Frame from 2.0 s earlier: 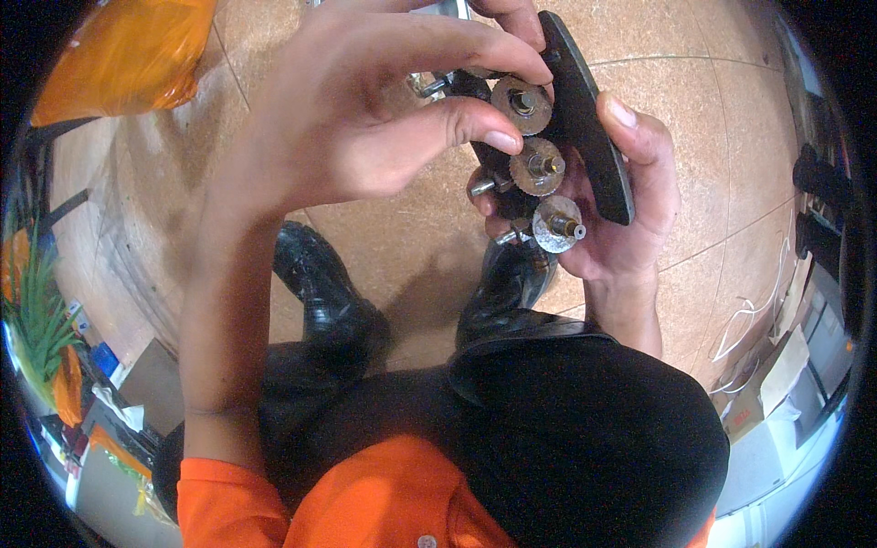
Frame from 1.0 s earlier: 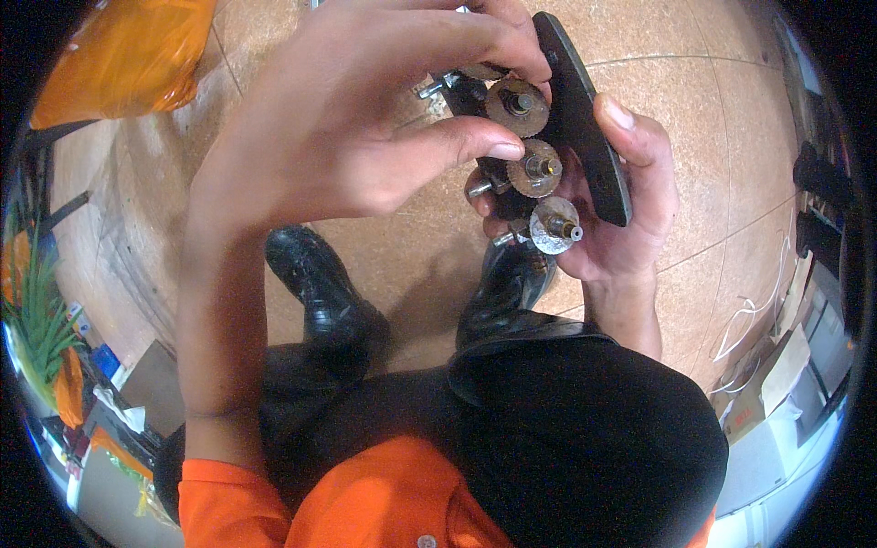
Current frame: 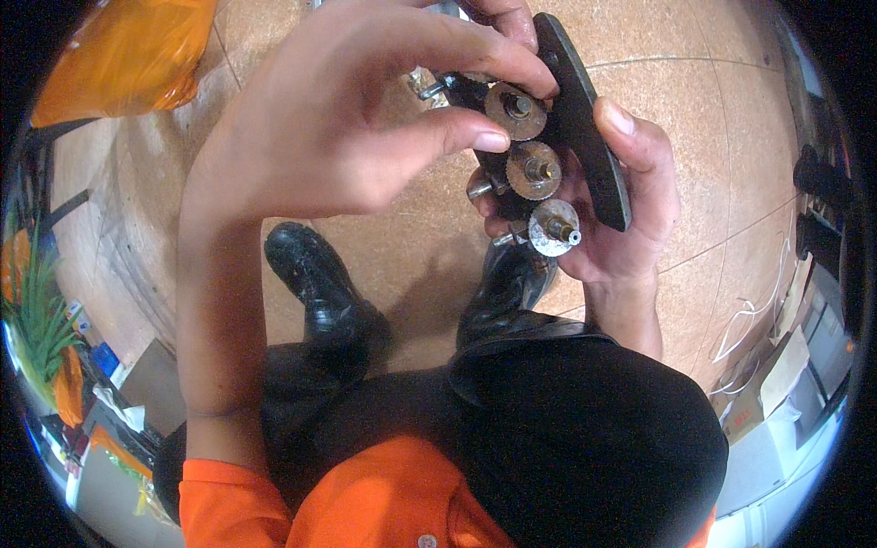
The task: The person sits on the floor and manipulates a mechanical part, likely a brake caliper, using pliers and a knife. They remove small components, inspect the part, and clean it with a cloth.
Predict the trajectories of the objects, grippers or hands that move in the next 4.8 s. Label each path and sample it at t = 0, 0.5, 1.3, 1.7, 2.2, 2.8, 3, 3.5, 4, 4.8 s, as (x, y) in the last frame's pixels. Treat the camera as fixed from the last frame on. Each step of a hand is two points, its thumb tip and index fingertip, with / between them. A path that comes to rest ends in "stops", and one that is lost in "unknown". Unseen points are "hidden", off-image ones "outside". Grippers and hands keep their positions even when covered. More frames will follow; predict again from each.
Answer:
left hand: (495, 149)/(567, 82) (490, 147)/(562, 66) (515, 143)/(566, 73) (507, 157)/(563, 104) (516, 127)/(563, 61) (482, 132)/(537, 70) (483, 130)/(557, 88) (498, 138)/(569, 91) (498, 129)/(571, 80) (480, 120)/(532, 58)
right hand: (609, 99)/(502, 98) (613, 99)/(501, 91) (635, 97)/(502, 78) (634, 110)/(504, 93) (628, 107)/(503, 71) (641, 94)/(500, 79) (640, 94)/(497, 85) (638, 96)/(496, 89) (637, 96)/(501, 81) (639, 97)/(502, 70)

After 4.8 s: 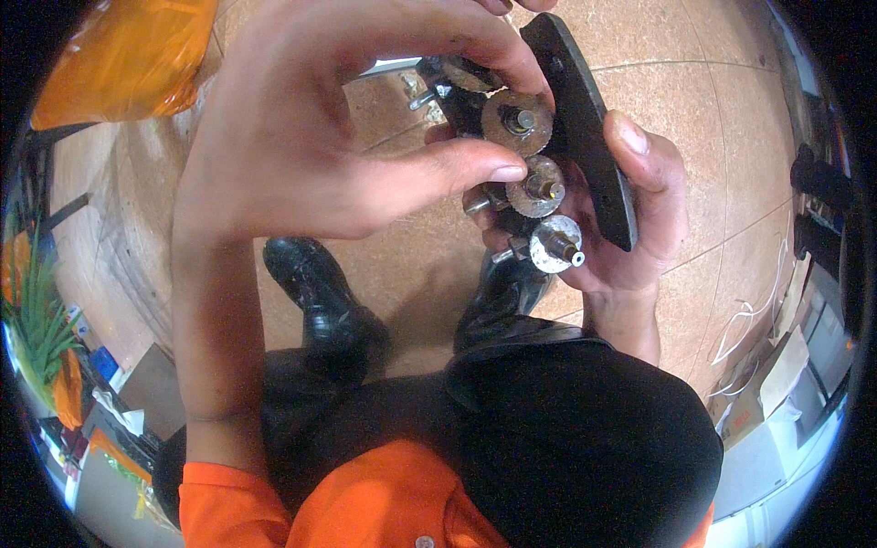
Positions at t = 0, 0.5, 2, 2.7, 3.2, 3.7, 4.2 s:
left hand: (475, 130)/(526, 69) (503, 150)/(532, 77) (494, 179)/(563, 97) (490, 148)/(544, 88) (498, 128)/(536, 64) (488, 139)/(542, 80) (492, 136)/(540, 72)
right hand: (630, 105)/(497, 79) (624, 104)/(488, 76) (627, 116)/(486, 94) (647, 94)/(491, 83) (621, 110)/(493, 71) (633, 123)/(486, 74) (628, 105)/(484, 87)

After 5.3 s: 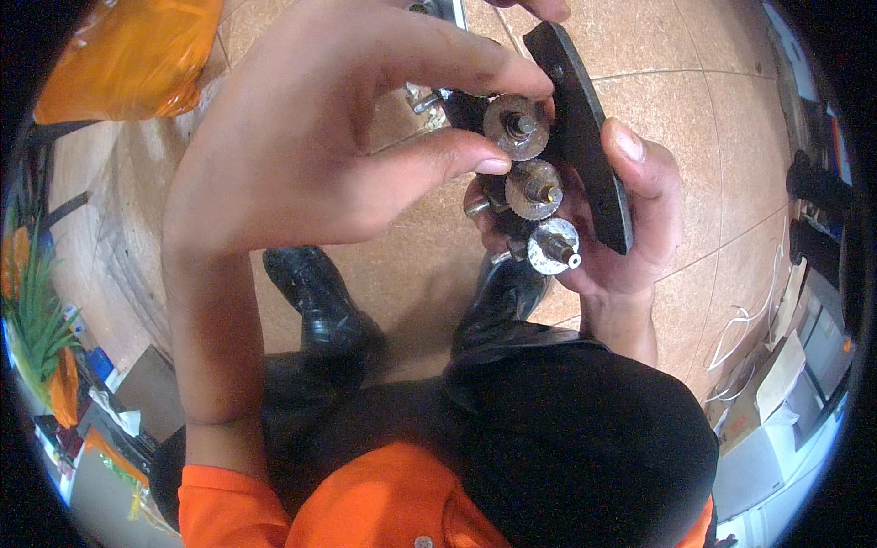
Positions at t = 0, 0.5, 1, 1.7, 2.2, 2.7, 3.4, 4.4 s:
black metal gas valve manifold with discs: (534, 162) (531, 163) (533, 158) (535, 157) (539, 157) (569, 212) (628, 225) (578, 207)
left hand: (493, 146)/(565, 98) (456, 119)/(525, 89) (466, 141)/(552, 111) (469, 164)/(543, 118) (474, 169)/(540, 105) (555, 225)/(606, 125) (573, 225)/(614, 108) (567, 226)/(605, 81)
right hand: (621, 127)/(497, 87) (622, 115)/(485, 107) (623, 108)/(485, 89) (613, 119)/(494, 91) (624, 144)/(504, 92) (712, 229)/(517, 73) (817, 257)/(519, 56) (742, 135)/(496, 78)

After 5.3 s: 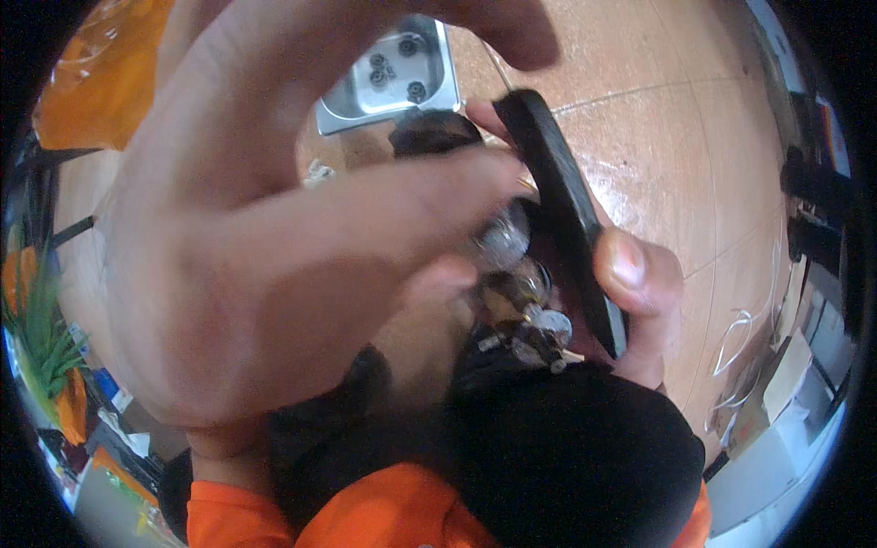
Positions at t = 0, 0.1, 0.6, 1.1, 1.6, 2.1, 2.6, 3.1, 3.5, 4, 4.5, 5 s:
black metal gas valve manifold with discs: (528, 240) (487, 247) (509, 275) (538, 312) (536, 252) (530, 246) (520, 235) (520, 233) (511, 236) (512, 232) (500, 192) (511, 191)
left hand: (499, 293)/(527, 144) (472, 296)/(487, 143) (481, 324)/(496, 144) (538, 311)/(524, 151) (556, 298)/(543, 174) (485, 263)/(538, 175) (466, 242)/(520, 139) (474, 210)/(527, 119) (464, 198)/(516, 115) (440, 157)/(497, 95) (298, 79)/(333, 25) (439, 134)/(456, 90)
right hand: (663, 269)/(508, 109) (596, 248)/(471, 113) (695, 316)/(482, 108) (729, 391)/(502, 105) (673, 253)/(491, 123) (685, 190)/(483, 118) (618, 211)/(481, 139) (609, 209)/(484, 151) (600, 209)/(469, 136) (607, 191)/(470, 130) (594, 138)/(455, 129) (583, 123)/(441, 140)

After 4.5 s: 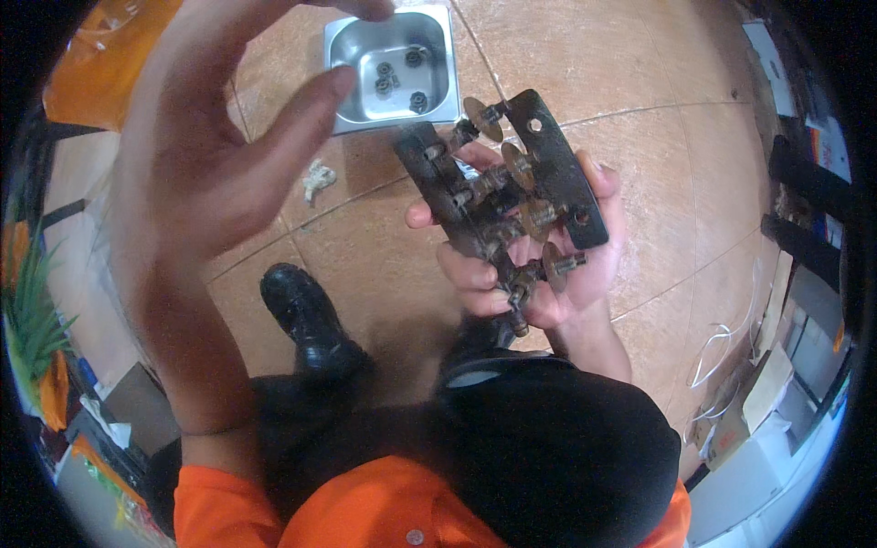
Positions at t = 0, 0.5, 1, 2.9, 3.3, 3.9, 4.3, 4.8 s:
black metal gas valve manifold with discs: (504, 199) (515, 199) (522, 208) (512, 206) (478, 255) (413, 264) (376, 221) (302, 232)
left hand: (343, 76)/(386, 32) (459, 142)/(479, 104) (470, 148)/(481, 100) (445, 134)/(433, 55) (219, 219)/(217, 197) (283, 196)/(371, 178) (296, 176)/(337, 189) (270, 205)/(305, 203)
right hand: (591, 156)/(469, 138) (583, 142)/(456, 147) (581, 148)/(476, 146) (578, 152)/(467, 145) (514, 217)/(444, 219) (367, 209)/(350, 249) (339, 162)/(317, 214) (349, 174)/(357, 198)

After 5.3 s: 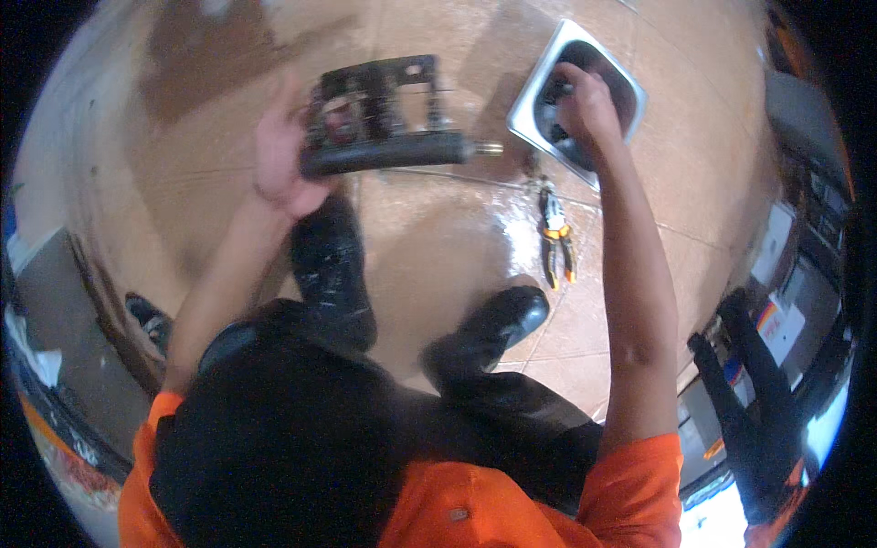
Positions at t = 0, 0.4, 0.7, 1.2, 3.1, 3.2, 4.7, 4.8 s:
black metal gas valve manifold with discs: (386, 121) (382, 115) (377, 121) (412, 201) hidden hidden hidden hidden
small round dark metal fitting: (565, 82) (577, 77) (572, 130) (557, 262) (685, 333) (730, 463) hidden hidden
left hand: (283, 72)/(359, 81) (288, 60)/(356, 79) (269, 64)/(355, 72) (421, 193)/(414, 169) unknown
right hand: (567, 92)/(559, 71) (562, 87)/(574, 74) (562, 152)/(577, 103) (566, 272)/(563, 247) (684, 348)/(676, 332) (718, 466)/(732, 435) unknown

